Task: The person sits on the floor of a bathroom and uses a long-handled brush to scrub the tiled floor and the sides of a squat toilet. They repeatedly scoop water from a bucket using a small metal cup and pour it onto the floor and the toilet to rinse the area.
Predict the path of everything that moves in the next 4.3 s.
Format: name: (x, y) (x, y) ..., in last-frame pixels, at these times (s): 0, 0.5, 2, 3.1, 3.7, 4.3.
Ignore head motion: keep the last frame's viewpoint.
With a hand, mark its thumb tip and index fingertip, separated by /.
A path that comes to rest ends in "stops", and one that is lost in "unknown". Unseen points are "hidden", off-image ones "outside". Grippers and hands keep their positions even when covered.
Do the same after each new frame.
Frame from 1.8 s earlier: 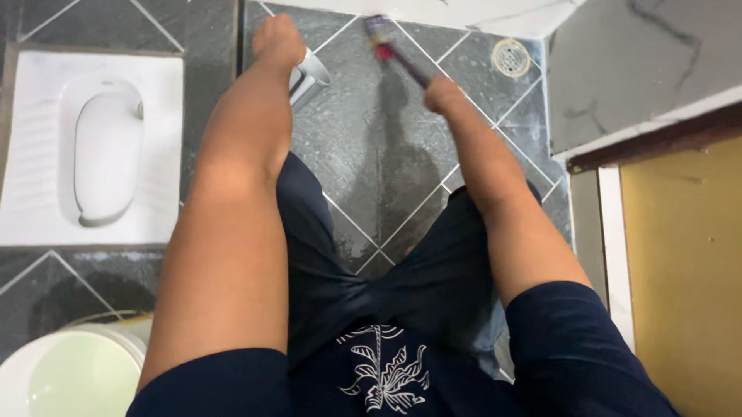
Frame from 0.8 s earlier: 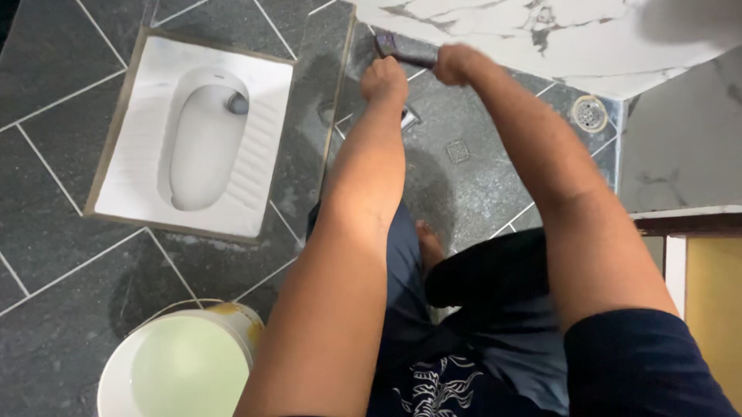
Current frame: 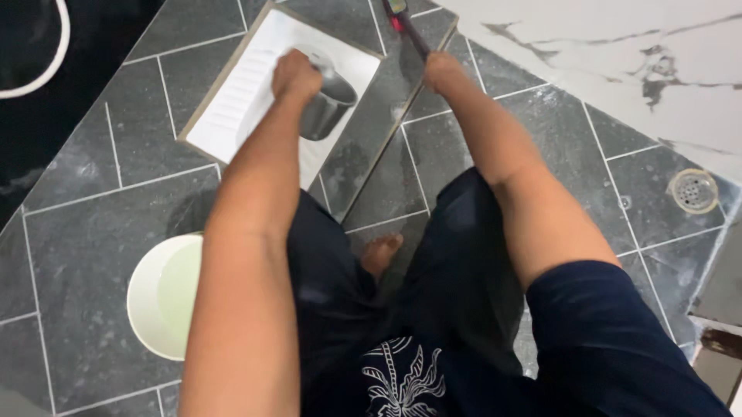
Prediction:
long-handled scrub brush: (409, 27) (424, 34) (417, 26) (409, 54) (419, 85) (416, 91)
gray cup with handle: (326, 105) (319, 109) (356, 104) (356, 100) (345, 104) (348, 103)
left hand: (317, 80)/(307, 71) (307, 82)/(302, 75) (344, 74)/(339, 68) (341, 75)/(339, 68) (330, 75)/(327, 70) (333, 75)/(329, 68)
right hand: (432, 78)/(434, 71) (453, 78)/(455, 72) (434, 74)/(435, 65) (453, 90)/(458, 79) (486, 111)/(481, 89) (486, 113)/(475, 94)

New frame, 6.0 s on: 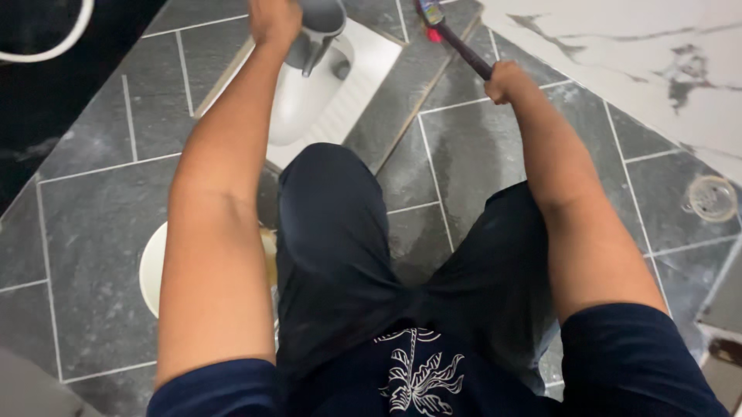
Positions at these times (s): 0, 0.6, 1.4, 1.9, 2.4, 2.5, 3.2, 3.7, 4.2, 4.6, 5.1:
long-handled scrub brush: (454, 41) (444, 23) (425, 48) (445, 43) (442, 44) (444, 47) (443, 33) (443, 30) (429, 68) (475, 36) (456, 45)
gray cup with handle: hidden (107, 209) (187, 319) (131, 254) (297, 29) (344, 29) (359, 83) (376, 68) (355, 29) (370, 74) (380, 65)
right hand: (494, 93)/(501, 86) (474, 88)/(479, 65) (455, 97)/(467, 85) (474, 89)/(482, 77) (479, 90)/(479, 77) (480, 88)/(478, 73) (482, 78)/(478, 61) (482, 78)/(478, 57) (505, 100)/(482, 77) (509, 90)/(503, 77) (514, 100)/(498, 78)

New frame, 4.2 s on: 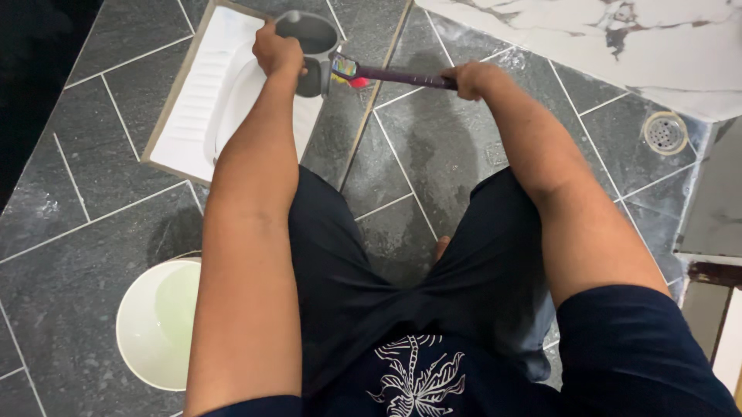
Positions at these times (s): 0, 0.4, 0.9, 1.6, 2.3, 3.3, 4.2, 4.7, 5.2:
long-handled scrub brush: (388, 75) (427, 37) (410, 49) (409, 38) (407, 73) (397, 70) (392, 61) (387, 36) (415, 11)
gray cup with handle: (307, 52) (331, 93) (338, 82) (334, 103) stops
left hand: (283, 46)/(272, 16) (314, 59)/(314, 60) (319, 54)/(321, 56) (316, 70)/(317, 74) (320, 65)/(320, 67) (319, 66)/(319, 69) (324, 68)/(322, 75) stops
right hand: (468, 93)/(441, 75) (470, 84)/(462, 71) (477, 92)/(457, 73) (448, 68)/(463, 66) (463, 90)/(478, 80) (456, 82)/(470, 72) (448, 75)/(463, 67) (434, 61)/(451, 57) (451, 61)/(458, 35)

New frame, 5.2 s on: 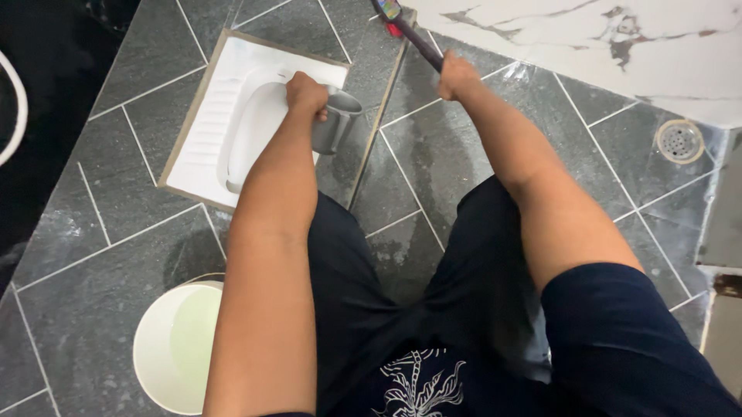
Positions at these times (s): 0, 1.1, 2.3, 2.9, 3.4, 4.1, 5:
long-handled scrub brush: (409, 32) (404, 51) (419, 55) (393, 44) (381, 49) (374, 48) (355, 56)
gray cup with handle: (334, 123) (334, 125) (324, 130) (353, 120) (396, 112) (395, 106) (459, 79)
left hand: (319, 93)/(319, 98) (315, 100)/(316, 97) (308, 101)/(306, 103) (337, 100)/(339, 83) (383, 99)/(369, 53) (378, 88)/(378, 68) (354, 78)/(348, 80)
right hand: (446, 79)/(452, 54) (451, 90)/(451, 70) (454, 100)/(466, 95) (405, 72)/(406, 58) (394, 46)/(375, 64) (392, 50)/(380, 67) (491, 71)/(494, 63)

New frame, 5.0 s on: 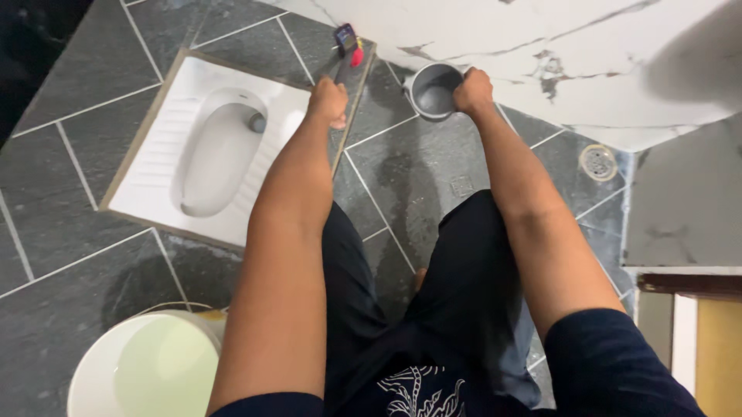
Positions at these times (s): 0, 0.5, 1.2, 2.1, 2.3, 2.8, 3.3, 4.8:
long-handled scrub brush: (343, 64) (342, 65) (280, 63) (350, 41) (308, 60) (373, 58) (252, 61) (355, 97)
gray cup with handle: (436, 93) (486, 108) (482, 108) (487, 104) (484, 106) (492, 114) (532, 153) (476, 101)
left hand: (342, 84)/(335, 86) (347, 100)/(342, 106) (301, 101)/(291, 99) (331, 84)/(322, 78) (310, 93)/(300, 91) (359, 88)/(360, 87) (263, 96)/(260, 94) (328, 113)/(326, 100)
right hand: (465, 86)/(467, 79) (514, 89)/(516, 84) (509, 92)/(503, 91) (513, 90)/(514, 87) (510, 90)/(510, 87) (519, 96)/(519, 83) (551, 135)/(546, 126) (500, 91)/(509, 70)

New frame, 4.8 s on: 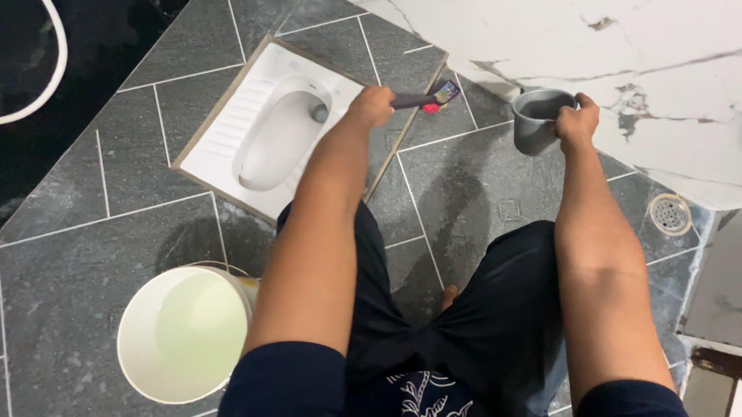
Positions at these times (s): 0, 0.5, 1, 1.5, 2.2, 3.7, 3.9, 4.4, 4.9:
long-handled scrub brush: (420, 100) (377, 55) (236, 19) (325, 28) (316, 19) (231, 19) outside outside (365, 42)
gray cup with handle: (539, 120) (535, 122) (525, 121) (484, 96) (453, 89) (407, 87) (426, 83) (436, 82) (447, 90)
left hand: (391, 111)/(392, 98) (340, 82)/(339, 69) (256, 53)/(255, 53) (313, 54)/(313, 53) (309, 63)/(308, 61) (267, 64)/(253, 58) (275, 37)/(263, 31) (318, 29)/(312, 23) (355, 78)/(351, 71)
right hand: (566, 112)/(579, 94) (561, 114)/(571, 95) (550, 116)/(558, 94) (507, 92)/(516, 69) (472, 80)/(476, 60) (426, 76)/(430, 59) (440, 73)/(443, 56) (453, 73)/(457, 55) (463, 77)/(469, 60)

